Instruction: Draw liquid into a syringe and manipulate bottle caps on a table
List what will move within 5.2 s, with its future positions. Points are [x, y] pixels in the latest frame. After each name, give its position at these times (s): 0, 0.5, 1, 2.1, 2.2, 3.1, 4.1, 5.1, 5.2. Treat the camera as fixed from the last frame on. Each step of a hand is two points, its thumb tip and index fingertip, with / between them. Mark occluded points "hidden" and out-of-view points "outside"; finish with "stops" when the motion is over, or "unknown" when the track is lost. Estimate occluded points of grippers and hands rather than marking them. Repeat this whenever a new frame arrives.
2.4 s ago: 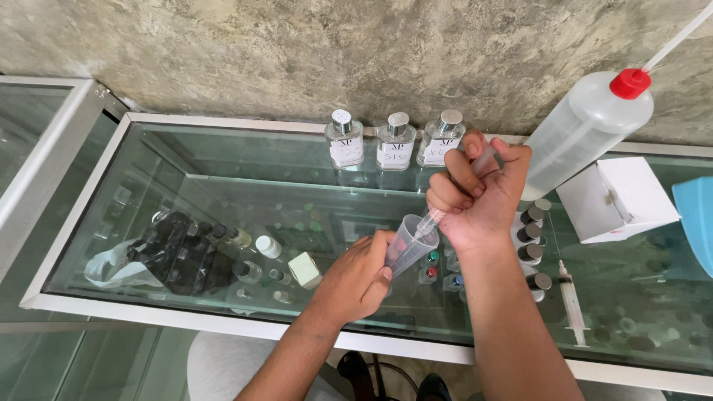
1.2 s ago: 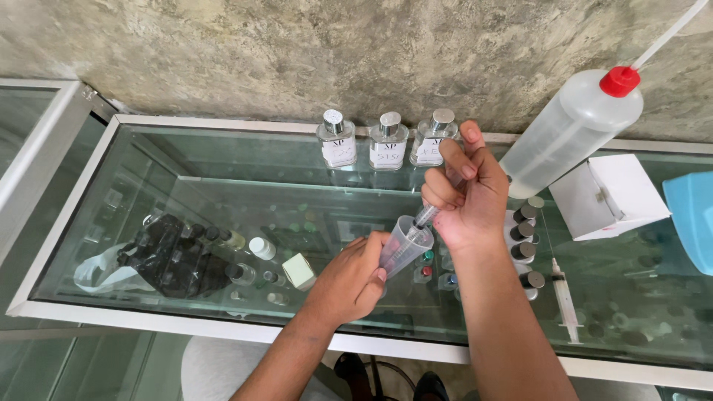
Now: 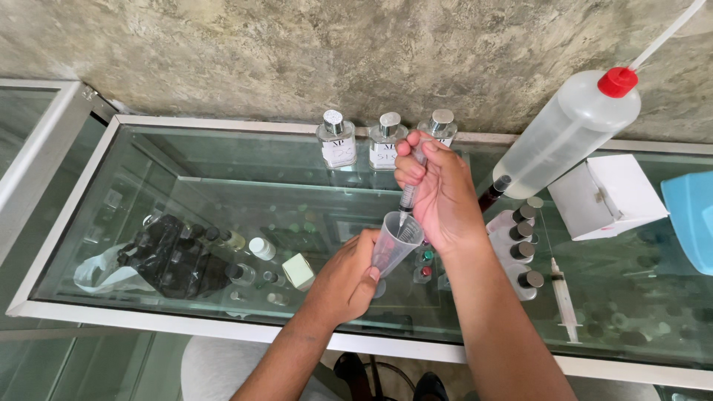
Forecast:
clear plastic syringe: [412, 180] [423, 180] [429, 180] [452, 187] [452, 187] [455, 183] [453, 189] [445, 198] [444, 198]
right hand: [424, 146]/[407, 137] [440, 136]/[430, 135] [451, 133]/[441, 132] [500, 137]/[466, 170] [501, 137]/[467, 175] [531, 139]/[475, 189] [519, 136]/[481, 193] [483, 155]/[474, 157] [478, 157]/[473, 151]

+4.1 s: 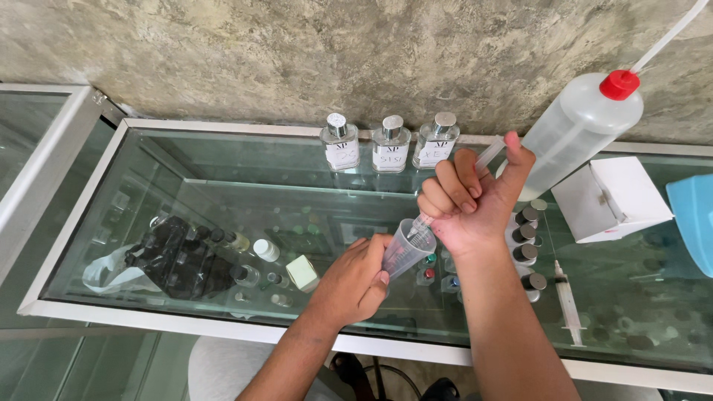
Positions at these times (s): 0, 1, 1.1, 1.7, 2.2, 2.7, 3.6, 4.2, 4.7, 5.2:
clear plastic syringe: [455, 190] [447, 199] [446, 199] [440, 204] [426, 183] [427, 184] [432, 184] [450, 185] [457, 180] [465, 180]
right hand: [520, 138]/[482, 194] [484, 157]/[476, 159] [480, 159]/[474, 153] [469, 166]/[474, 144] [449, 160]/[429, 151] [441, 147]/[436, 155] [461, 134]/[437, 130] [489, 134]/[445, 141] [509, 132]/[461, 186] [541, 134]/[483, 197]

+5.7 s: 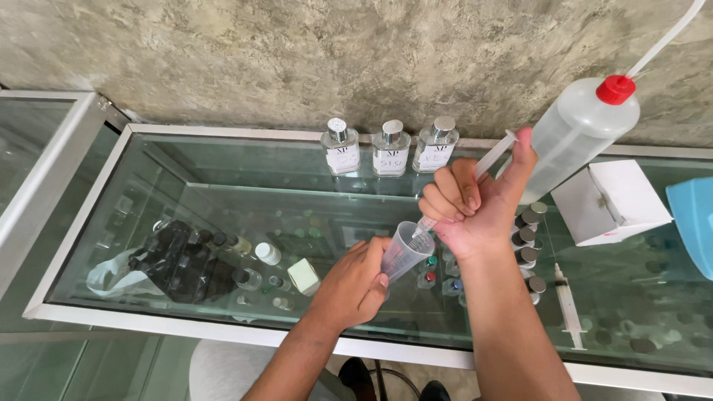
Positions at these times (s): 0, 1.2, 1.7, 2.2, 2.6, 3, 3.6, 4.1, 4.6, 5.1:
clear plastic syringe: [462, 187] [451, 203] [445, 204] [442, 199] [423, 199] [421, 195] [432, 192] [435, 192] [454, 188] [463, 188]
left hand: [383, 278]/[393, 259] [384, 278]/[394, 259] [384, 277]/[393, 259] [391, 273]/[396, 248] [402, 270]/[396, 241] [404, 273]/[397, 242] [405, 272]/[401, 240] [406, 271]/[402, 243] [403, 278]/[403, 244] [388, 283]/[395, 243]
right hand: [533, 138]/[481, 205] [481, 157]/[471, 179] [469, 171]/[465, 167] [474, 171]/[460, 162] [433, 190]/[414, 180] [426, 179]/[408, 183] [441, 168]/[425, 176] [447, 168]/[421, 166] [485, 151]/[445, 172] [508, 144]/[469, 198]

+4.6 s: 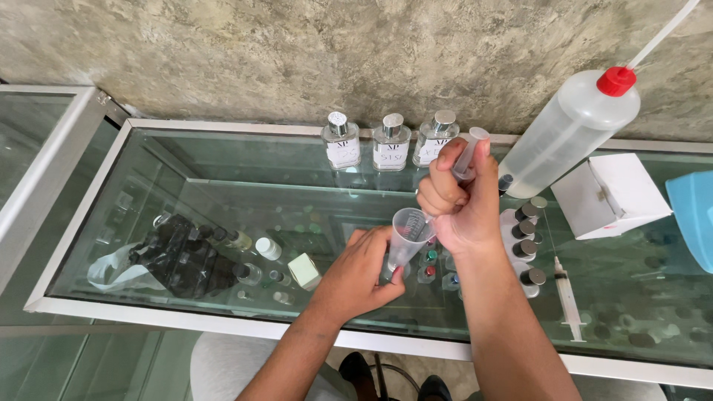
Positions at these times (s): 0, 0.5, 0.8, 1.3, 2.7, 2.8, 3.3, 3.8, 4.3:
clear plastic measuring cup: [407, 238] [401, 241] [402, 242] [402, 243] [404, 244] [403, 244] [401, 244] [399, 236] [395, 228]
clear plastic syringe: [455, 180] [463, 179] [462, 177] [463, 175] [454, 191] [454, 191] [455, 193] [497, 206] [440, 281]
left hand: [403, 271]/[403, 237] [388, 277]/[395, 236] [388, 279]/[397, 239] [388, 278]/[398, 239] [389, 278]/[400, 237] [390, 278]/[399, 236] [388, 279]/[397, 238] [386, 271]/[393, 229] [394, 253]/[388, 226]
right hand: [486, 143]/[446, 164] [509, 135]/[470, 189] [510, 132]/[467, 193] [516, 133]/[469, 198] [499, 146]/[484, 178] [495, 151]/[485, 177] [490, 161]/[478, 165] [548, 220]/[510, 205] [438, 308]/[419, 298]

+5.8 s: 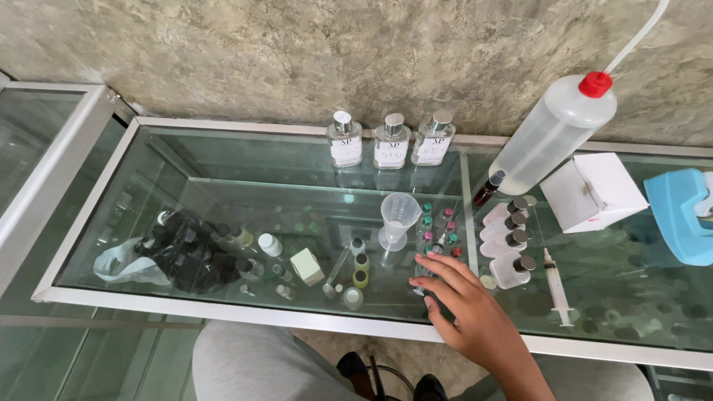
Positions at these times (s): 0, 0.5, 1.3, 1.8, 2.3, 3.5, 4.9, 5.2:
clear plastic measuring cup: [397, 221] [397, 221] [397, 219] [392, 241] [394, 247] [410, 245] [416, 250] [417, 250]
clear plastic syringe: [433, 257] [433, 257] [432, 275] [547, 212] [470, 167] [441, 188] [463, 193] [467, 189]
right hand: [428, 300]/[410, 286] [439, 296]/[412, 288] [437, 299]/[418, 303] [575, 217]/[578, 198] [506, 137]/[493, 133] [454, 156]/[443, 161] [495, 150]/[463, 179] [502, 149]/[477, 201]

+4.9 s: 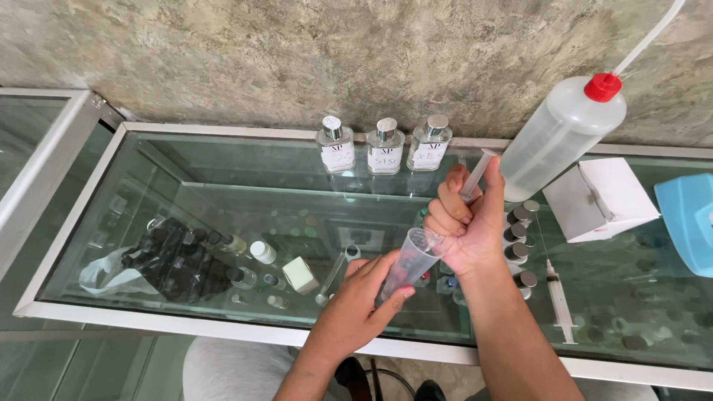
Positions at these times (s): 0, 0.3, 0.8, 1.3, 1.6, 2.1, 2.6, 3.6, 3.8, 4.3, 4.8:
clear plastic syringe: [458, 205] [463, 201] [469, 199] [474, 205] [474, 208] [472, 209] [467, 211] [461, 216] [459, 217] [451, 221] [441, 218]
right hand: [493, 160]/[457, 191] [500, 158]/[472, 215] [512, 156]/[479, 222] [553, 166]/[488, 232] [546, 164]/[492, 236] [532, 167]/[488, 232] [515, 169]/[482, 226] [492, 183]/[481, 219] [486, 189]/[480, 216] [474, 196]/[478, 209] [468, 194]/[463, 202]

